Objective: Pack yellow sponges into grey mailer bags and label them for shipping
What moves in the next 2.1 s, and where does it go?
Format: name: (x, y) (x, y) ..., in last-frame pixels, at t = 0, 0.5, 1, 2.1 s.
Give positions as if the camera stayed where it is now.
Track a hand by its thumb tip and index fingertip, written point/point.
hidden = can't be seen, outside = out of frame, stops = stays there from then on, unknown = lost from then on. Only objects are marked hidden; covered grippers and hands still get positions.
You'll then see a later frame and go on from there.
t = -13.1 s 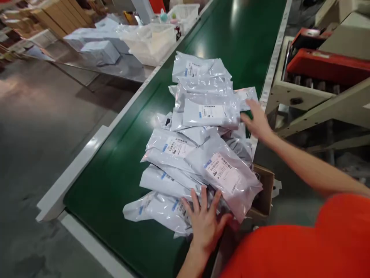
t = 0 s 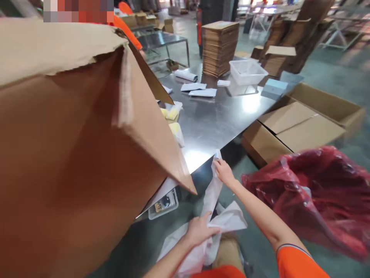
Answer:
long white label backing strip: (205, 224) (219, 186) (216, 184) (214, 198)
left hand: (216, 228)/(211, 212) (213, 165)/(210, 165) unknown
right hand: (217, 169)/(212, 163) (215, 156)/(212, 153) (215, 150)/(213, 147) (220, 170)/(214, 168)

